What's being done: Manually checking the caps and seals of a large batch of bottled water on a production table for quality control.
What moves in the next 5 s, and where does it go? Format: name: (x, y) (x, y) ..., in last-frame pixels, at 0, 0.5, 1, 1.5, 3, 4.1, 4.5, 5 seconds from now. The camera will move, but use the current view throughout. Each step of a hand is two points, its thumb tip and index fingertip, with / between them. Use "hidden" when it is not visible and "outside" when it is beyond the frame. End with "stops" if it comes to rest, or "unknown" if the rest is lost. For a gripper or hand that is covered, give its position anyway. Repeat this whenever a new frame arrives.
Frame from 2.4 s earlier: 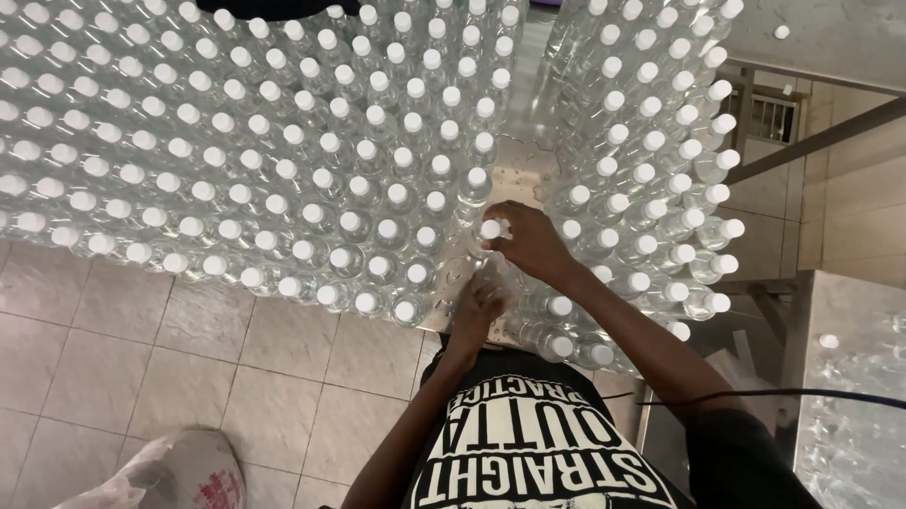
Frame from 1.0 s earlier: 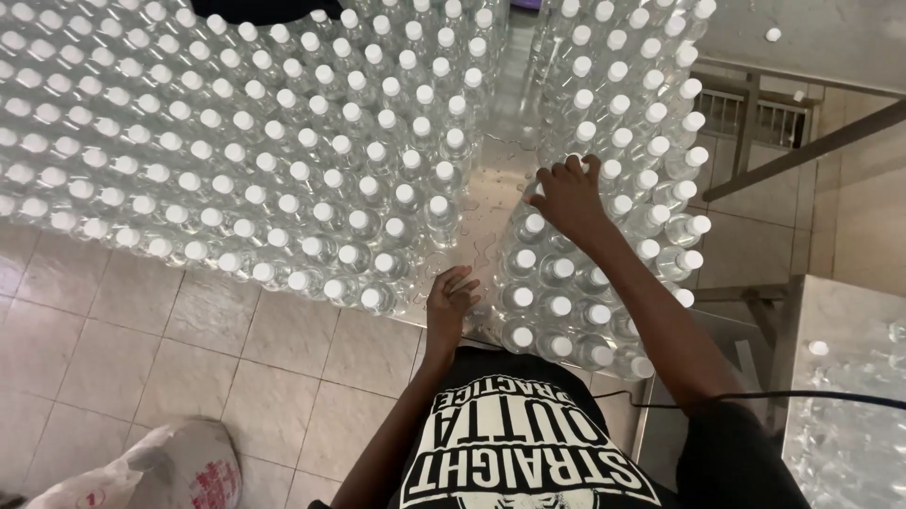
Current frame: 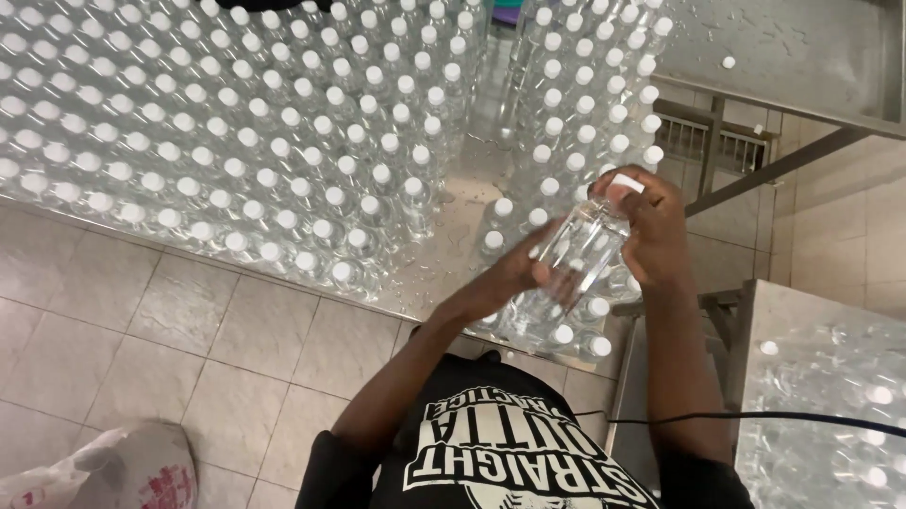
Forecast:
clear water bottle with white cap: (580, 252) (505, 271) (497, 266) (532, 263) (541, 285) (558, 243) (520, 216) (410, 263)
left hand: (533, 272)/(547, 220) (510, 276)/(522, 270) (498, 272)/(510, 266) (530, 275)/(542, 264) (529, 272)/(556, 288) (538, 263)/(561, 224) (497, 260)/(499, 200) (436, 283)/(403, 247)
right hand: (613, 191)/(597, 186) (567, 206)/(541, 199) (565, 212)/(543, 201) (587, 215)/(575, 195) (609, 221)/(590, 204) (611, 215)/(603, 207) (568, 187)/(558, 178) (413, 255)/(418, 232)

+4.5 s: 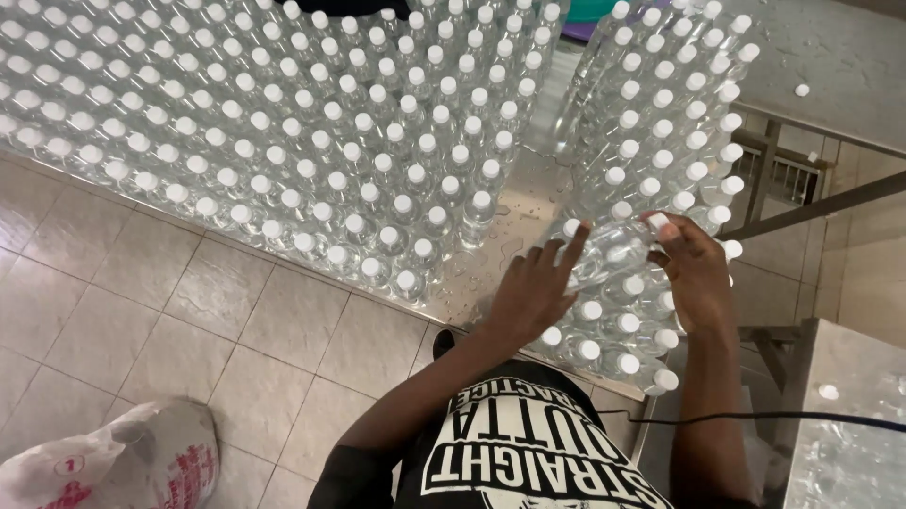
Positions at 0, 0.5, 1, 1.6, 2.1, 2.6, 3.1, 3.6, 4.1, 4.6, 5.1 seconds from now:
clear water bottle with white cap: (612, 250) (482, 283) (472, 251) stops
clear water bottle with white cap: (562, 235) (562, 235) (562, 235) (562, 235) (559, 235) (563, 226) (644, 266) (619, 304) (614, 301) (624, 298) (611, 302)
left hand: (571, 288)/(584, 229) (500, 302)/(467, 263) (477, 277)/(473, 267) (492, 285)/(481, 272) (515, 297)/(515, 272) (534, 287)/(517, 247) (641, 320)/(632, 271) (634, 319)/(628, 303) (623, 312)/(616, 301) (632, 318)/(627, 303) (610, 313)/(608, 301)
right hand: (665, 224)/(650, 213) (485, 275)/(491, 251) (485, 241)/(481, 219) (579, 246)/(583, 231) (558, 233)/(567, 214) (574, 216)/(592, 207) (674, 217)/(664, 224) (678, 237)/(648, 226) (667, 240)/(647, 223) (674, 244)/(652, 222) (678, 242)/(679, 230)

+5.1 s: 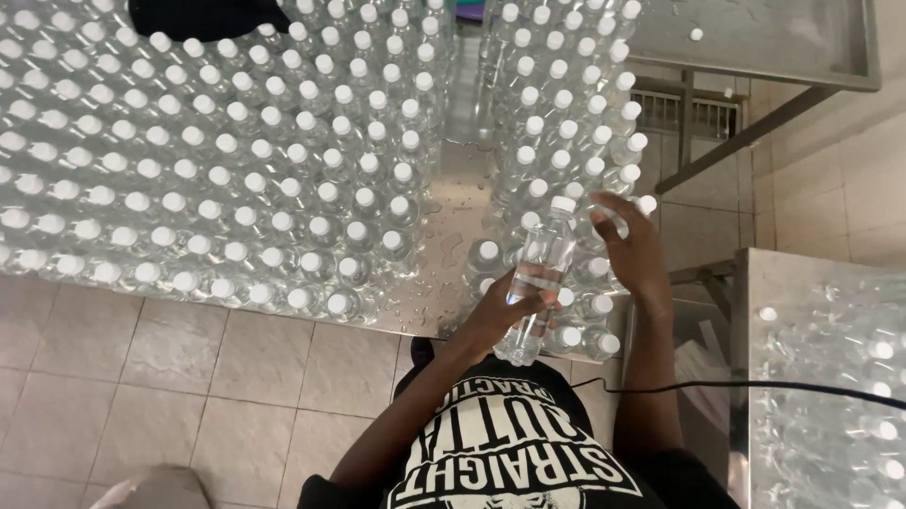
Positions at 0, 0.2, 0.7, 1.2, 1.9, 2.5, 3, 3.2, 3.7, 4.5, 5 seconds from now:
clear water bottle with white cap: (538, 283) (545, 293) (544, 284) (542, 311) (540, 309) (553, 315) (550, 323) (552, 323) (530, 319) (430, 287) (392, 292)
left hand: (539, 293)/(541, 279) (557, 301)/(562, 290) (553, 327)/(526, 283) (540, 328)/(549, 312) (540, 308)/(559, 318) (539, 309)/(571, 327) (554, 334)/(555, 326) (538, 318)/(565, 334) (532, 324)/(541, 324) (459, 305)/(418, 269) (416, 314)/(401, 298)
right hand: (590, 211)/(592, 198) (609, 212)/(586, 186) (569, 235)/(574, 219) (599, 238)/(585, 223) (607, 239)/(588, 226) (631, 243)/(610, 215) (620, 250)/(605, 234) (638, 251)/(616, 222) (596, 248)/(584, 235) (437, 277)/(437, 244) (400, 291)/(389, 263)

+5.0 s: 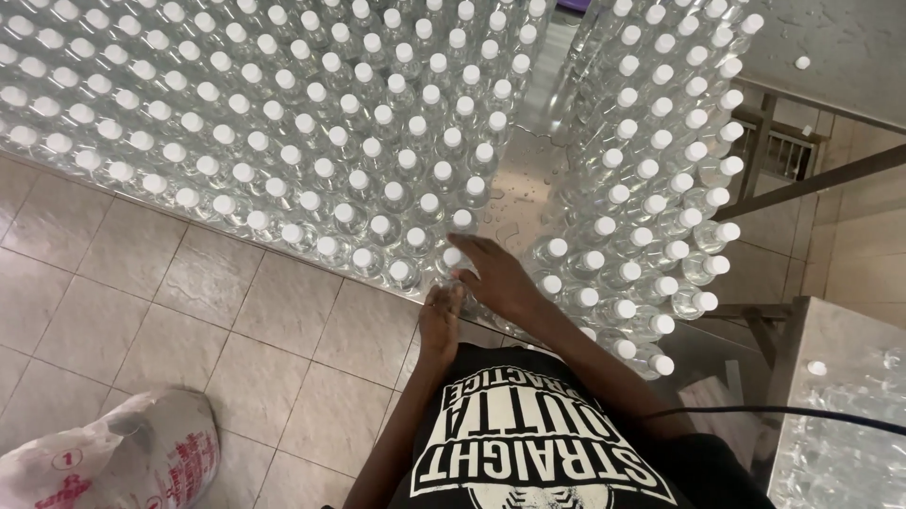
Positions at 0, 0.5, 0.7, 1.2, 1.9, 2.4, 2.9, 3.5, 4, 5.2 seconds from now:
clear water bottle with white cap: (546, 257) (546, 257) (546, 257) (545, 251) (621, 285) (599, 288) (602, 280) (602, 291) (594, 308) (613, 326)
left hand: (460, 296)/(446, 277) (448, 290)/(437, 281) (463, 296)/(456, 287) (517, 291)/(504, 254) (636, 287)/(637, 271) (616, 283)/(617, 287) (611, 287)/(606, 272) (611, 314)/(620, 289) (610, 316)/(612, 304) (620, 318)/(637, 335)
right hand: (459, 271)/(452, 241) (618, 247)/(629, 208) (559, 254)/(565, 228) (535, 247)/(546, 237) (659, 193)/(635, 180) (637, 219)/(617, 204) (653, 213)/(631, 195) (647, 227)/(638, 195) (658, 238)/(647, 218) (717, 260)/(679, 215)

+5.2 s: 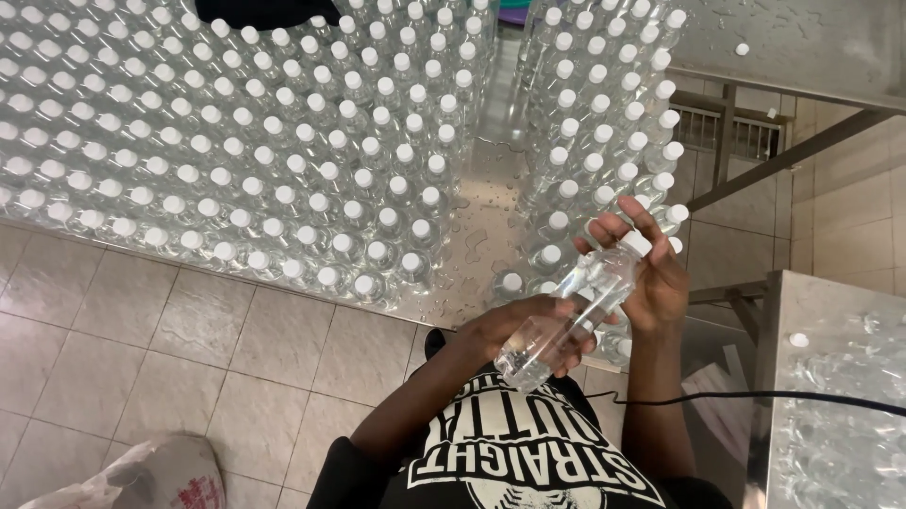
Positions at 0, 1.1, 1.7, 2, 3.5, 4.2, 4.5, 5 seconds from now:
clear water bottle with white cap: (571, 314) (534, 318) (484, 265) (479, 254) (405, 307) stops
clear water bottle with white cap: (505, 288) (505, 288) (505, 288) (505, 288) (505, 288) (504, 292) (496, 289) (575, 256)
left hand: (573, 305)/(594, 320) (546, 330)/(546, 307) (469, 277)/(470, 245) (477, 277)/(462, 235) (433, 333)/(441, 329) (482, 303)/(481, 268) (501, 311)/(491, 253) (570, 313)/(570, 243)
right hand: (660, 240)/(622, 202) (597, 254)/(587, 241) (536, 220)/(529, 210) (521, 212)/(512, 197) (594, 233)/(583, 216) (503, 298)/(509, 275) (499, 284)/(508, 272) (591, 216)/(587, 208)

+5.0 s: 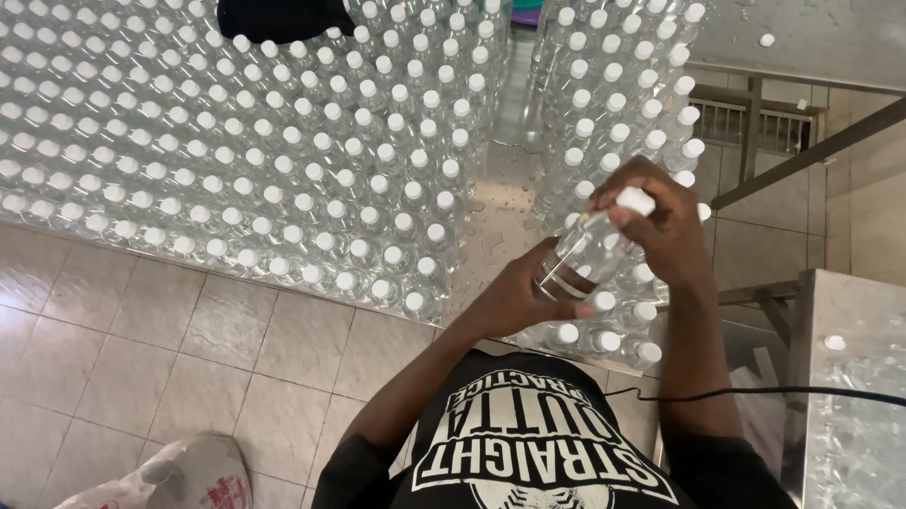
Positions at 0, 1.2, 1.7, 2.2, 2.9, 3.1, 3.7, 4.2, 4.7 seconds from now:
clear water bottle with white cap: (586, 254) (571, 278) (573, 289) (574, 313) (578, 311) (573, 310) (575, 316) (583, 318) (576, 319)
left hand: (583, 312)/(582, 241) (589, 287)/(583, 271) (579, 328)/(584, 278) (570, 327)/(599, 317) (588, 329)/(599, 308) (588, 332)/(585, 300) (578, 317)/(599, 317) (585, 328)/(609, 323) (585, 333)/(595, 313)
right hand: (602, 215)/(599, 207) (611, 209)/(586, 196) (613, 229)/(617, 196) (637, 246)/(623, 212) (645, 252)/(630, 213) (635, 254)/(629, 232) (653, 247)/(633, 229) (677, 247)/(643, 219) (651, 254)/(635, 240)

